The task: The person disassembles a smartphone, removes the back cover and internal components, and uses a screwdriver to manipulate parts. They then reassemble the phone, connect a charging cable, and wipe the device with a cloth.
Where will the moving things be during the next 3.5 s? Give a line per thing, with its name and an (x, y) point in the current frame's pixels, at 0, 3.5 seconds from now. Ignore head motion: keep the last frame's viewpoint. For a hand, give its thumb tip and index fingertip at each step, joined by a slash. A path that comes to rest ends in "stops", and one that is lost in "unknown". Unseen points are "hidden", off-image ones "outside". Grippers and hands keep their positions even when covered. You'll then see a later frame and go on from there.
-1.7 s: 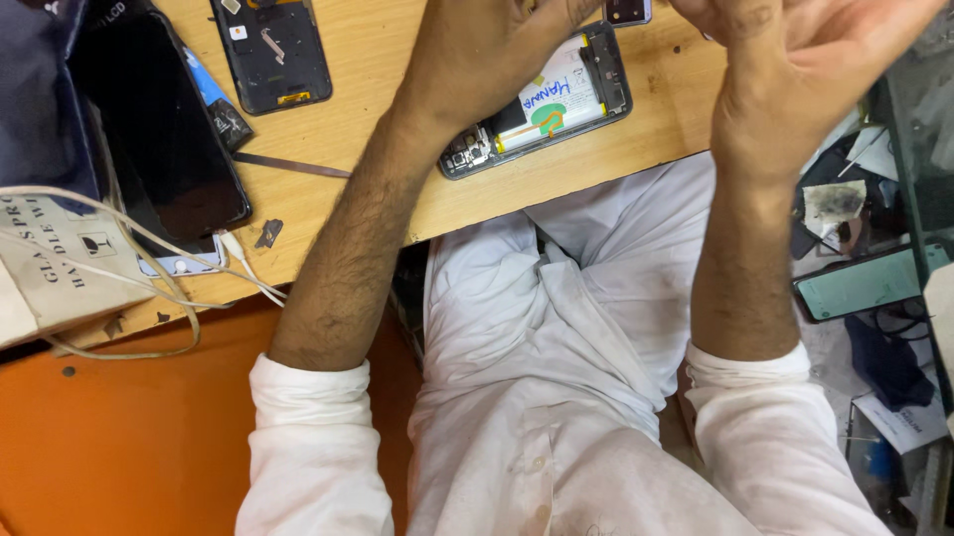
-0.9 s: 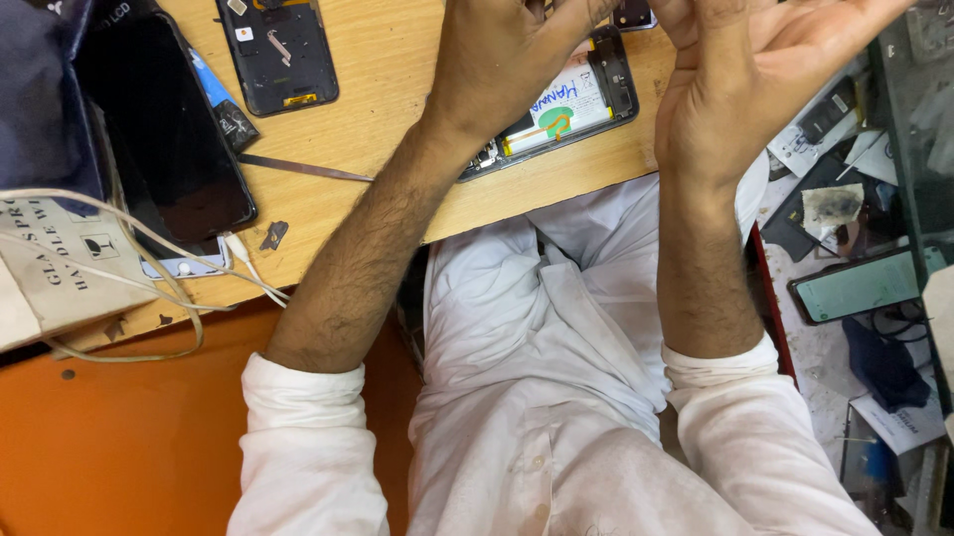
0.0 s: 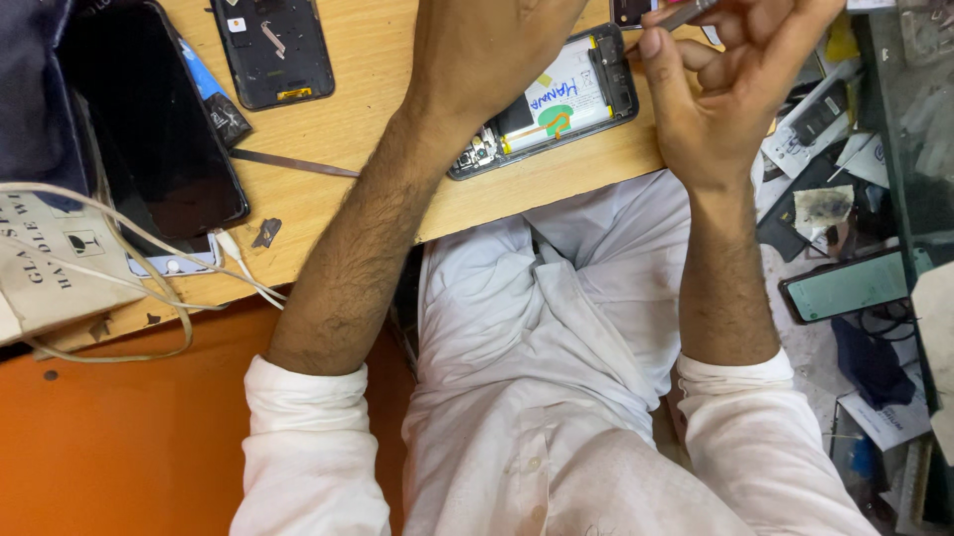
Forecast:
silver precision screwdriver: (674, 19) (582, 29)
left hand: outside/(534, 18) (593, 45)/(571, 27)
right hand: (659, 30)/outside (631, 30)/(651, 6)

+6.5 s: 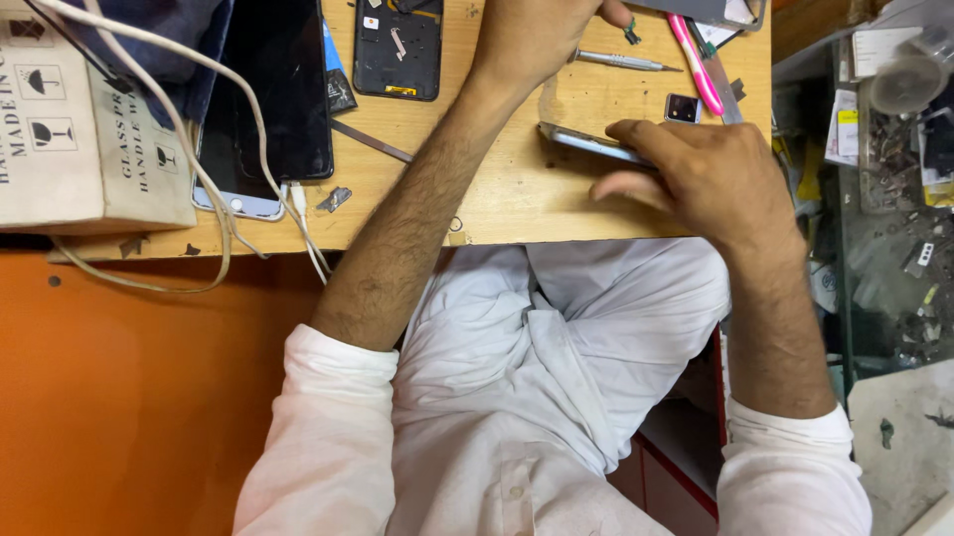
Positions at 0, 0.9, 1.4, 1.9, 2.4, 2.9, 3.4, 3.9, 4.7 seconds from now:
smartphone: (604, 146) (763, 114) (751, 119) (751, 124) (758, 125) (752, 128) (748, 127) (767, 124) (642, 182)
SIM card tray: hidden (766, 31) (750, 25) (738, 24) outside (781, 39) (792, 55) hidden hidden
left hand: outside/(610, 2) (747, 14)/outside (735, 20)/outside outside (735, 9)/outside (768, 29)/outside (768, 51)/(792, 15) (764, 104)/(797, 59) outside
right hand: (599, 188)/(619, 134) (732, 128)/(765, 95) (722, 134)/(748, 106) (717, 140)/(751, 108) (722, 141)/(751, 114) (716, 147)/(749, 117) (713, 144)/(751, 111) (722, 139)/(759, 102) (629, 203)/(619, 172)

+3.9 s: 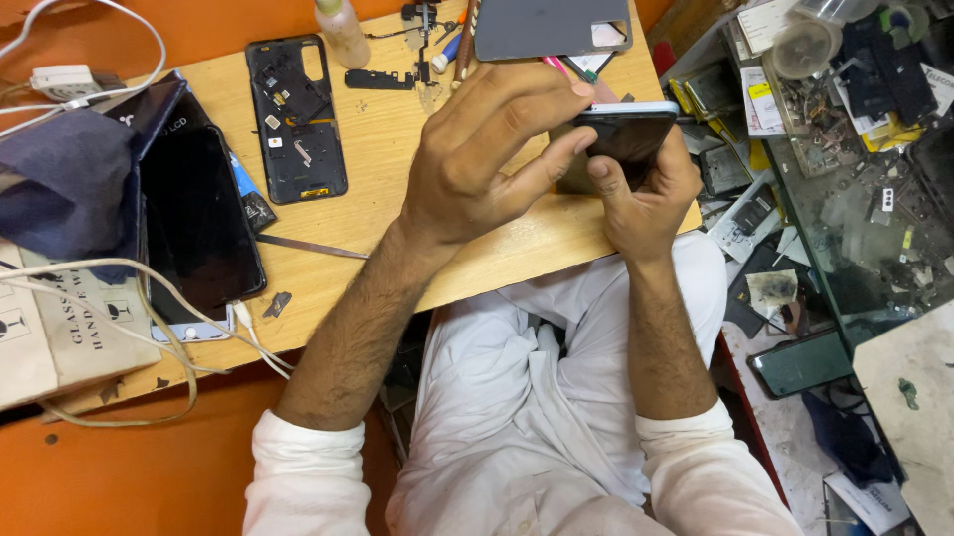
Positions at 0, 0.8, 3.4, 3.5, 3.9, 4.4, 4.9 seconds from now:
smartphone: (619, 141) (524, 219) (505, 210) stops
lavender phone back cover: (552, 24) (552, 24) (552, 24) (552, 24) (519, 54) (538, 169) (558, 287)
square black camera lens cover: (578, 132) (578, 132) (459, 230) stops
left hand: (583, 136)/(578, 102) (427, 25)/(430, 25) (388, 147)/(396, 149) (398, 204)/(412, 181) (408, 232)/(400, 215) (397, 230)/(391, 217) (490, 324)/(486, 307)
right hand: (592, 161)/(620, 119) (532, 235)/(510, 212) (480, 244)/(480, 231) (481, 244)/(482, 231) (538, 87)/(535, 67) unknown

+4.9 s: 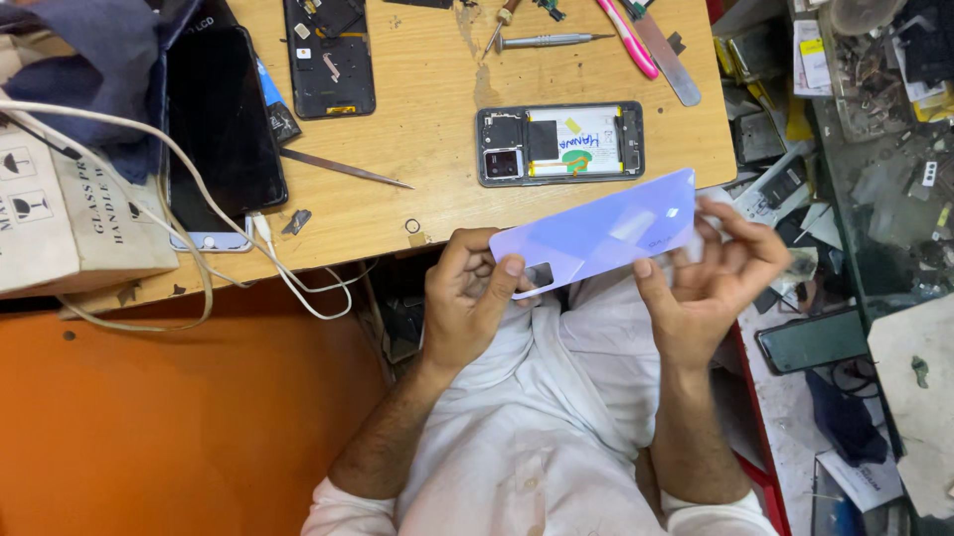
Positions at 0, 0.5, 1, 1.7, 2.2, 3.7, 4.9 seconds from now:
smartphone: (560, 143) (560, 143) (543, 140) (547, 140) (555, 186) (568, 260) (611, 228)
lavender phone back cover: (593, 234) (601, 197) (540, 130) (543, 130) (557, 182) (572, 258) hidden
left hand: (522, 262)/(518, 246) (477, 223)/(475, 195) (486, 175)/(479, 136) (488, 178)/(477, 142) (509, 216)/(509, 148) (549, 273)/(573, 263) (573, 240)/(565, 206)
right hand: (631, 261)/(713, 205) (598, 250)/(596, 186) (555, 190)/(534, 130) (547, 173)/(521, 114) (600, 211)/(579, 187) (612, 266)/(610, 271) (639, 244)/(658, 199)

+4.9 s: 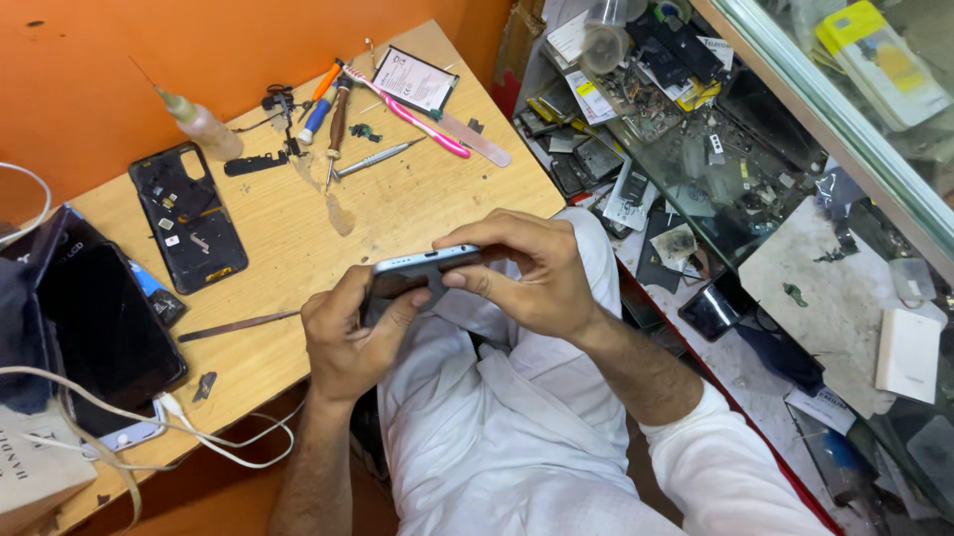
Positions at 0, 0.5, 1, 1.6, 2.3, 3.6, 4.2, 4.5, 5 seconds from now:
smartphone: (425, 277) (317, 256) (328, 255) (425, 326) (433, 303) (427, 305) stops
black tape dispenser: hidden hidden (593, 122) (410, 199) stops
strip of clear tape: hidden hidden hidden (448, 201) (474, 215) (473, 290) (471, 290) (466, 319) (448, 309)
left hand: (422, 295)/(400, 272) (309, 253)/(296, 217) (316, 254)/(304, 216) (406, 315)/(420, 265) (416, 289)/(426, 242) (428, 306)/(420, 280) (430, 307)/(422, 291) (431, 307)/(422, 293) (436, 309)/(416, 285)
right hand: (458, 278)/(450, 240) (610, 74)/(630, 30) (543, 125)/(603, 64) (459, 215)/(467, 195) (494, 234)/(495, 235) (482, 292)/(485, 276) (477, 285)/(484, 269) (478, 311)/(482, 293) (462, 304)/(472, 287)

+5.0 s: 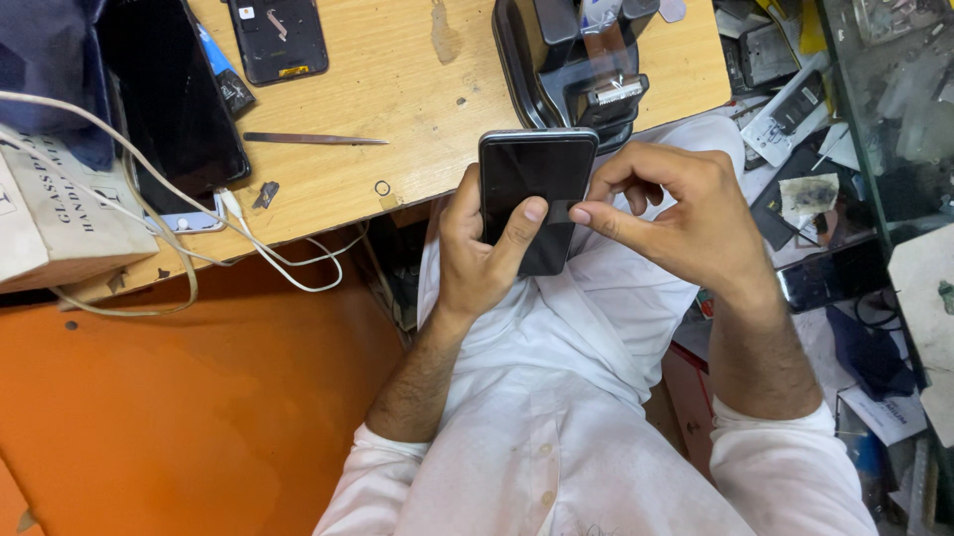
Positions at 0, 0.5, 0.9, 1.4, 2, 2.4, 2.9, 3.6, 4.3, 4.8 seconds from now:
smartphone: (535, 199) (533, 239) (535, 270) (569, 256) (550, 363) (547, 227) (555, 196) (556, 203) (559, 214) (516, 284)
lavender phone back cover: hidden hidden hidden hidden (550, 363) (542, 226) (550, 196) (556, 203) (559, 214) hidden
strip of clear tape: (560, 213) (554, 256) hidden hidden hidden hidden hidden hidden hidden hidden
strip of clear tape: hidden hidden hidden hidden hidden (608, 67) (638, 109) (627, 240) (601, 224) hidden
left hand: (549, 209)/(530, 172) (540, 245)/(546, 174) (508, 258)/(569, 231) (570, 309)/(550, 244) (552, 363)/(591, 309) (538, 217)/(573, 148) (545, 179)/(571, 103) (567, 207)/(545, 179) (594, 224)/(552, 182) (473, 247)/(525, 235)
right hand: (577, 213)/(597, 195) (563, 264)/(584, 243) (539, 279)/(580, 170) (596, 258)/(592, 190) (595, 387)/(582, 378) (633, 54)/(634, 51) (643, 134)/(641, 136) (641, 247)/(655, 226) (615, 232)/(627, 200) (551, 273)/(561, 190)

